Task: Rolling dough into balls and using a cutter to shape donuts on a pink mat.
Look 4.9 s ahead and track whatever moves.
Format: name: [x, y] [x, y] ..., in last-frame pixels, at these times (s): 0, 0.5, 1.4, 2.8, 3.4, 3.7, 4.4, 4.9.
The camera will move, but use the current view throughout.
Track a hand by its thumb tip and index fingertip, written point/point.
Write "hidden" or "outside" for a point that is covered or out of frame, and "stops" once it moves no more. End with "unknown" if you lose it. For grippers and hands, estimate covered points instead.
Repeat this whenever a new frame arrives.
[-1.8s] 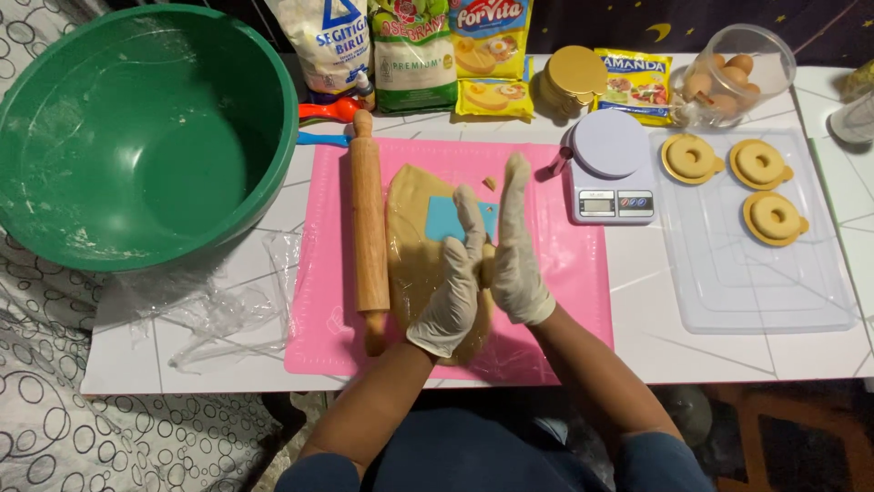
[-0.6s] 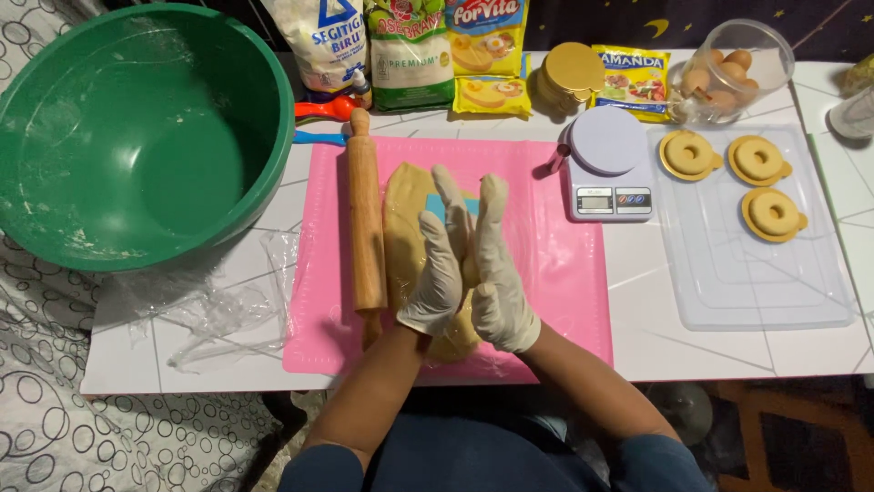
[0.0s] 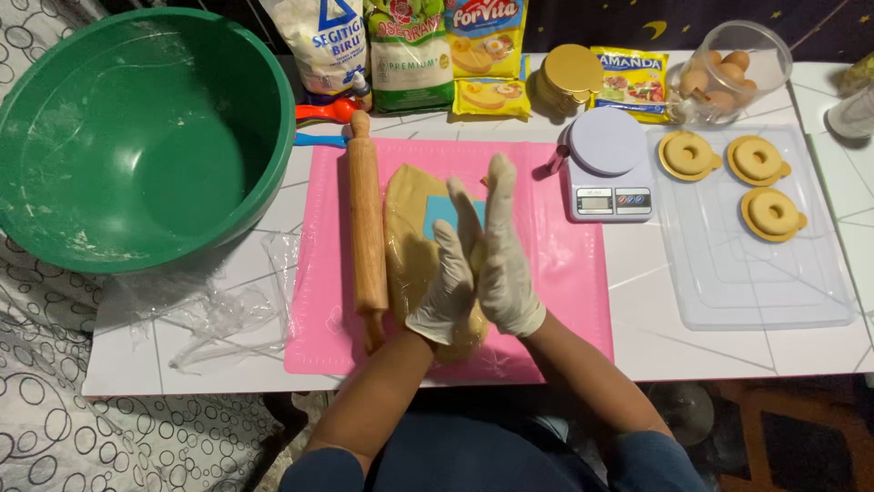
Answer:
small dough ball: [478, 256] [476, 266] [470, 272] [473, 271] [467, 272] [469, 272] [473, 275] [486, 266]
left hand: [440, 223]/[454, 188] [436, 229]/[457, 195] [436, 220]/[464, 191] [445, 228]/[468, 199] [446, 217]/[463, 186] stops
right hand: [484, 263]/[503, 165] [485, 259]/[498, 164] [463, 279]/[474, 177] [478, 254]/[495, 169] [478, 261]/[484, 177] [472, 265]/[488, 178] [490, 271]/[494, 177] [494, 228]/[522, 164]

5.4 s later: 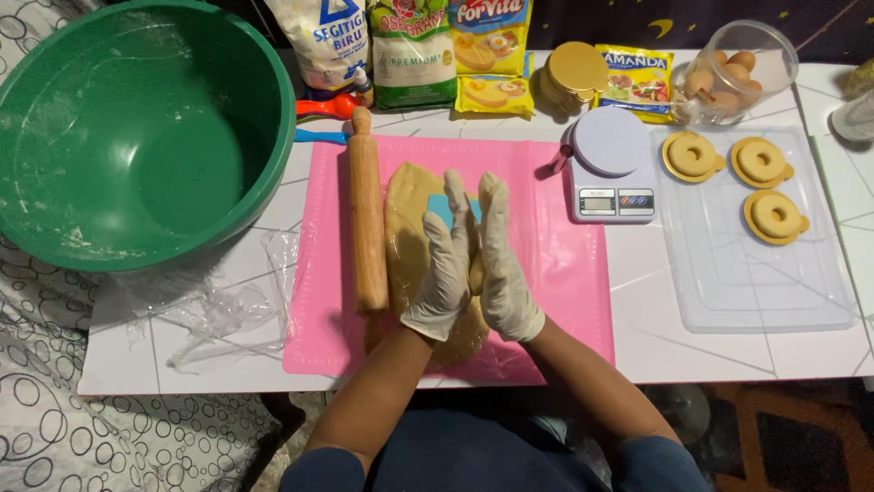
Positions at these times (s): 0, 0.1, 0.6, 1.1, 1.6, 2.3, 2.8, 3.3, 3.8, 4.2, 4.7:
small dough ball: [475, 275] [488, 265] [480, 268] [489, 264] [476, 272] [473, 273] [483, 266] [473, 274] [486, 265] stops
left hand: [466, 213]/[468, 181] [469, 214]/[471, 184] [436, 214]/[467, 182] [461, 227]/[474, 194] [431, 206]/[457, 172] [429, 203]/[463, 173] [433, 218]/[466, 187] [434, 217]/[462, 186] [418, 212]/[459, 180] [441, 220]/[467, 172] [430, 228]/[457, 183]
right hand: [476, 244]/[504, 178] [492, 231]/[516, 163] [498, 246]/[511, 174] [481, 231]/[519, 160] [495, 281]/[494, 175] [478, 261]/[498, 178] [487, 228]/[517, 159] [495, 264]/[498, 176] [477, 224]/[517, 158] [465, 239]/[508, 166] [486, 239]/[512, 167]

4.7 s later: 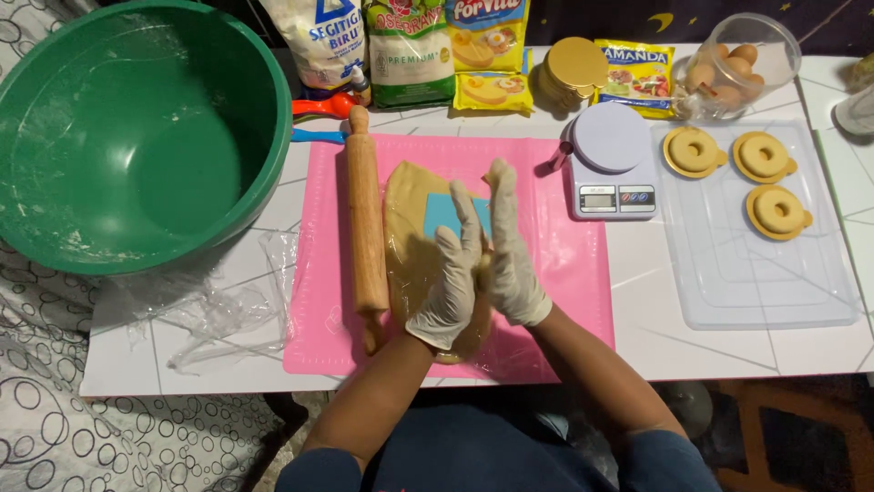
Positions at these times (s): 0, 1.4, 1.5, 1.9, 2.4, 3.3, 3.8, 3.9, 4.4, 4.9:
left hand: [430, 231]/[456, 185] [464, 235]/[477, 214] [469, 235]/[477, 211] [420, 216]/[460, 183] [441, 222]/[461, 195] [446, 220]/[458, 191] [414, 215]/[484, 189] [426, 211]/[494, 188] [429, 220]/[475, 189] [432, 221]/[473, 191]
right hand: [485, 243]/[510, 169] [505, 264]/[512, 173] [502, 266]/[509, 175] [498, 256]/[517, 177] [502, 219]/[534, 158] [488, 205]/[528, 153] [539, 285]/[536, 172] [501, 284]/[514, 175] [497, 277]/[499, 172] [476, 245]/[506, 168]

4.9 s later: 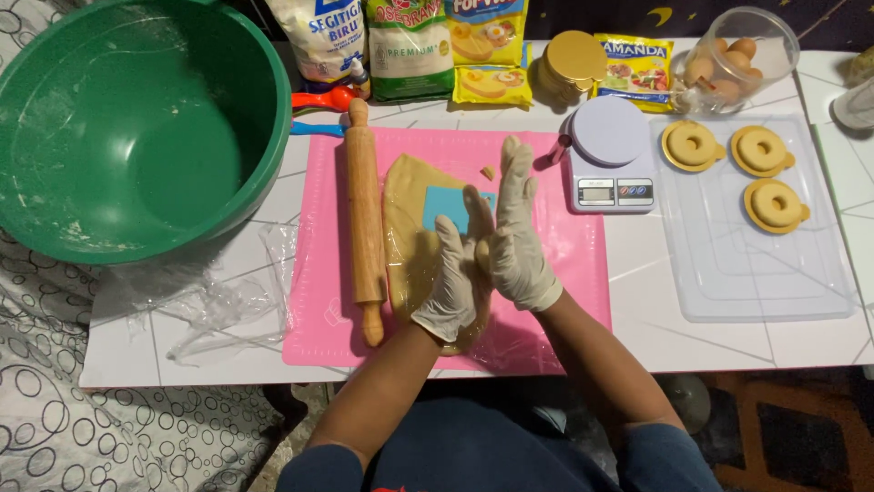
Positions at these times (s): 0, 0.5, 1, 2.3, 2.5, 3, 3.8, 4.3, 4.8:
left hand: [430, 211]/[471, 182] [427, 210]/[462, 180] [434, 217]/[454, 177] [428, 208]/[447, 180] [446, 210]/[470, 182] stops
right hand: [473, 234]/[502, 157] [473, 262]/[486, 174] [462, 217]/[513, 146] [475, 228]/[480, 147] [490, 221]/[490, 143] [465, 206]/[501, 134] [467, 238]/[484, 154] [473, 254]/[477, 160] [475, 227]/[484, 149]

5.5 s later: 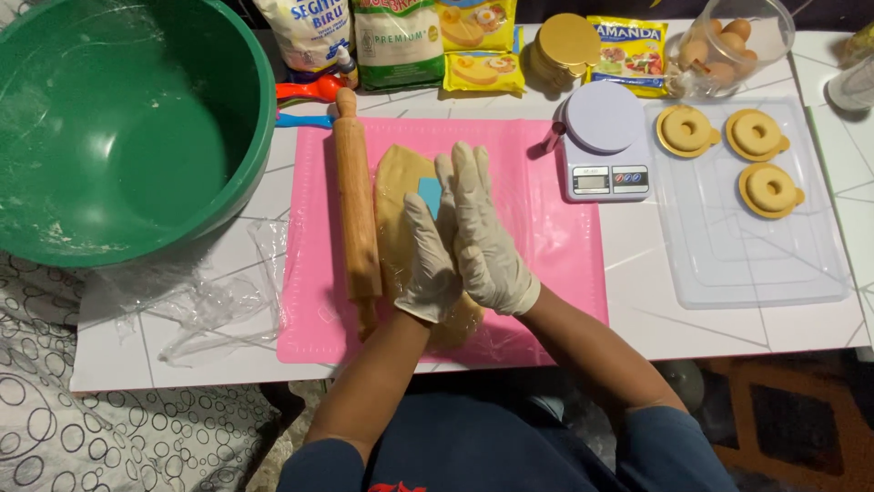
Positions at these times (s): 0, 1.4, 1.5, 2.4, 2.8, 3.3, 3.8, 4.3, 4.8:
small dough ball: hidden [483, 245] [472, 246] [477, 250] [469, 258] [478, 250] [476, 254] [474, 250] [481, 254]
left hand: [415, 205]/[455, 171] [445, 225]/[461, 181] [423, 206]/[452, 173] [404, 213]/[444, 173] [426, 210]/[463, 173] [430, 200]/[457, 164] [422, 196]/[448, 152] [427, 194]/[455, 151] [421, 204]/[452, 161]
right hand: [461, 245]/[461, 155] [477, 215]/[503, 146] [477, 221]/[500, 148] [506, 225]/[505, 151] [478, 238]/[490, 164] [484, 227]/[501, 152] [490, 244]/[491, 161] [499, 233]/[499, 153] [482, 230]/[492, 156]

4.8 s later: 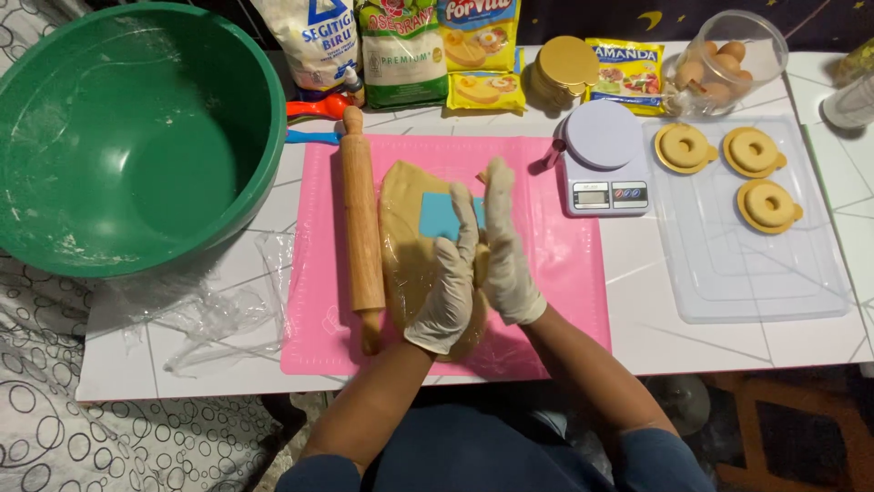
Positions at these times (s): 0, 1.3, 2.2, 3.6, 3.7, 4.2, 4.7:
left hand: [423, 215]/[453, 174] [419, 214]/[456, 174] [430, 229]/[459, 187] [444, 226]/[457, 190] [431, 223]/[447, 179] [426, 221]/[439, 185] [422, 228]/[447, 188]
right hand: [483, 240]/[493, 169] [483, 221]/[503, 159] [465, 249]/[482, 183] [509, 252]/[499, 170] [494, 239]/[505, 170] [512, 259]/[504, 158] [519, 225]/[515, 155]

